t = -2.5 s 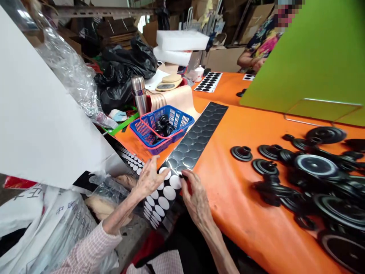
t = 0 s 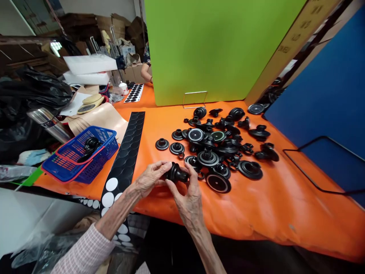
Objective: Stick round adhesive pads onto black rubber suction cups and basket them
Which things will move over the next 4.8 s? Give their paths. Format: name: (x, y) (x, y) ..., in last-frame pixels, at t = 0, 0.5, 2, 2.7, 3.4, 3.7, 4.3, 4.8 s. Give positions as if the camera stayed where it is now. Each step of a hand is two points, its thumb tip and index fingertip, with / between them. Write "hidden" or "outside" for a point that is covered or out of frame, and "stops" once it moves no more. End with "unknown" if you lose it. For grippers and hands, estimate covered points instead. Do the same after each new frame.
long strip of round black adhesive pads: (122, 166) (122, 166) (122, 166) (122, 166) (122, 166) (122, 166) (121, 169) (121, 174)
black rubber suction cup: (173, 172) (157, 177) (159, 192) (161, 196) (156, 197) (147, 197) (83, 150) hidden
round black adhesive pad: hidden hidden (166, 197) (159, 196) (152, 197) (141, 197) hidden hidden
round black adhesive pad: hidden hidden hidden hidden hidden hidden (120, 185) (128, 189)
left hand: (173, 163)/(173, 166) (152, 168)/(158, 170) (157, 199)/(160, 184) (157, 204)/(162, 186) (150, 195)/(153, 187) (135, 191)/(143, 185) (110, 193)/(104, 184) (116, 193)/(122, 186)
right hand: (169, 178)/(184, 161) (173, 175)/(189, 161) (173, 194)/(173, 198) (168, 195)/(167, 200) (160, 197)/(159, 200) (144, 192)/(148, 196) (123, 203)/(121, 193) (124, 192)/(126, 187)

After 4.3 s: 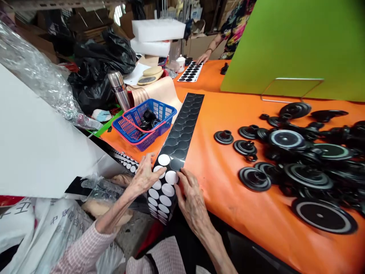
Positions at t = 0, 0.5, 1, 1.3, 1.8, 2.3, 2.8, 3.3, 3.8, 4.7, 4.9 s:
black rubber suction cup: (254, 178) (254, 178) (254, 178) (254, 178) (256, 178) (237, 189) (229, 192) (229, 194) (225, 193) (204, 181) (193, 165)
round black adhesive pad: (176, 164) (184, 171) (201, 170) (210, 178) (316, 227) (275, 215) (243, 201) (234, 196) (229, 194) (206, 181) (192, 163)
left hand: (166, 168)/(158, 157) (178, 171)/(179, 166) (176, 164)/(167, 160) (219, 182)/(211, 182) (267, 178)/(262, 171) (251, 195)/(246, 186) (238, 204)/(238, 183) (236, 205)/(238, 187) (231, 200)/(234, 185) (210, 183)/(211, 175) (193, 156)/(194, 151)
right hand: (178, 182)/(176, 171) (181, 173)/(182, 168) (209, 175)/(198, 176) (220, 190)/(215, 184) (334, 242)/(325, 245) (292, 224)/(303, 216) (261, 206)/(253, 209) (250, 200)/(243, 204) (243, 197)/(237, 202) (217, 185)/(219, 186) (195, 159)/(197, 167)

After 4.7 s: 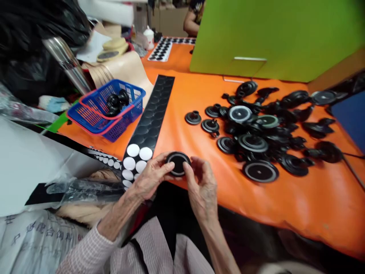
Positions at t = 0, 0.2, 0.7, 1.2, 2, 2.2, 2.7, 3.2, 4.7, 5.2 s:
long strip of round black adhesive pads: (148, 132) (148, 132) (147, 135) (155, 135) (155, 131) stops
black rubber suction cup: (178, 164) (167, 151) (113, 105) hidden hidden hidden hidden hidden hidden hidden
black rubber suction cup: (193, 118) (193, 118) (193, 118) (193, 118) (193, 118) (200, 119) (199, 142) (195, 166) (186, 167) (128, 99)
round black adhesive pad: (178, 164) (163, 149) hidden hidden hidden hidden hidden hidden hidden hidden
round black adhesive pad: hidden hidden hidden (151, 143) (203, 149) (222, 160) (222, 178) (209, 171) (188, 166) (124, 94)
left hand: (181, 166)/(183, 158) (162, 142)/(165, 137) (137, 150)/(132, 141) (147, 148)/(148, 146) (201, 137)/(197, 136) (207, 119)/(208, 111) (207, 136)/(207, 137) (203, 174)/(203, 157) (192, 167)/(191, 158) (127, 98)/(126, 92)
right hand: (188, 166)/(191, 166) (166, 145)/(169, 152) (153, 148)/(152, 144) (147, 147)/(148, 141) (214, 151)/(207, 157) (233, 163)/(226, 166) (234, 180)/(230, 171) (223, 174)/(218, 177) (200, 169)/(201, 170) (152, 101)/(153, 105)

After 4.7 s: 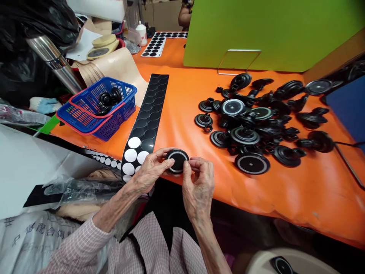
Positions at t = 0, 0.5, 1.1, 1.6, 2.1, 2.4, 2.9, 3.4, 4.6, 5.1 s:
black rubber suction cup: (177, 161) (112, 95) hidden hidden hidden hidden hidden hidden hidden hidden
black rubber suction cup: (206, 106) (206, 106) (206, 106) (206, 106) (206, 106) (212, 103) (194, 122) (186, 161) (182, 164) (170, 160)
round black adhesive pad: (177, 161) (104, 90) hidden hidden hidden hidden hidden hidden hidden hidden
round black adhesive pad: hidden hidden (151, 146) (170, 141) (211, 149) (225, 159) (213, 171) (199, 168) (182, 164) (170, 160)
left hand: (179, 161)/(180, 152) (106, 93)/(108, 88) (145, 144)/(143, 143) (147, 140)/(138, 138) (210, 131)/(203, 131) (220, 102)/(218, 95) (200, 113)/(200, 117) (189, 167)/(191, 151) (183, 164)/(185, 155) (172, 161)/(174, 154)
right hand: (188, 163)/(190, 164) (132, 96)/(137, 100) (148, 150)/(151, 144) (176, 144)/(166, 149) (221, 154)/(213, 160) (239, 161)/(231, 167) (229, 170)/(226, 167) (210, 169)/(206, 173) (192, 165)/(191, 168) (179, 161)/(184, 162)

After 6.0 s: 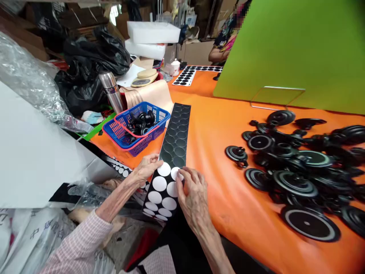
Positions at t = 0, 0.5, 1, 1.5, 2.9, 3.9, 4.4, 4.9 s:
long strip of round black adhesive pads: (172, 156) (178, 146) (176, 148) stops
black rubber suction cup: hidden hidden hidden hidden (213, 167) (216, 201) (214, 201) (211, 199)
round black adhesive pad: hidden (173, 155) (213, 172) (292, 215) (257, 157) (219, 203) (214, 200) (210, 198)
left hand: (170, 161)/(165, 160) (175, 161)/(170, 159) (223, 175)/(213, 175) (286, 151)/(278, 157) (213, 163)/(208, 160) (216, 208)/(216, 188) (213, 208)/(216, 190) (211, 200)/(210, 189)
right hand: (180, 176)/(176, 170) (176, 158)/(172, 160) (216, 179)/(212, 172) (317, 230)/(297, 222) (268, 165)/(255, 158) (235, 207)/(229, 212) (229, 204)/(223, 209) (222, 203)/(219, 206)

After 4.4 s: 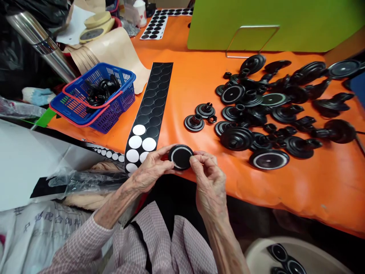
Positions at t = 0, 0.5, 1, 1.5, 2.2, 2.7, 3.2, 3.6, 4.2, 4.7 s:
black rubber suction cup: (181, 157) (178, 156) (169, 154) (82, 71) hidden hidden hidden hidden hidden hidden
black rubber suction cup: (194, 123) (194, 123) (194, 123) (194, 123) (194, 123) (194, 123) (194, 123) (200, 122) (195, 148) (191, 153)
round black adhesive pad: (181, 157) (178, 156) (169, 154) hidden hidden hidden hidden hidden hidden hidden
round black adhesive pad: hidden hidden hidden hidden (156, 132) (167, 136) (216, 149) (231, 153) (215, 159) (201, 157)
left hand: (180, 164)/(184, 147) (178, 157)/(179, 148) (170, 154)/(172, 147) unknown
right hand: (193, 156)/(190, 162) (189, 157)/(188, 161) (181, 155)/(183, 154) (133, 71)/(136, 75) (151, 132)/(153, 131) (175, 142)/(166, 143) (222, 146)/(216, 147) (247, 160)/(236, 159) (224, 166)/(228, 152) (214, 156)/(210, 161)

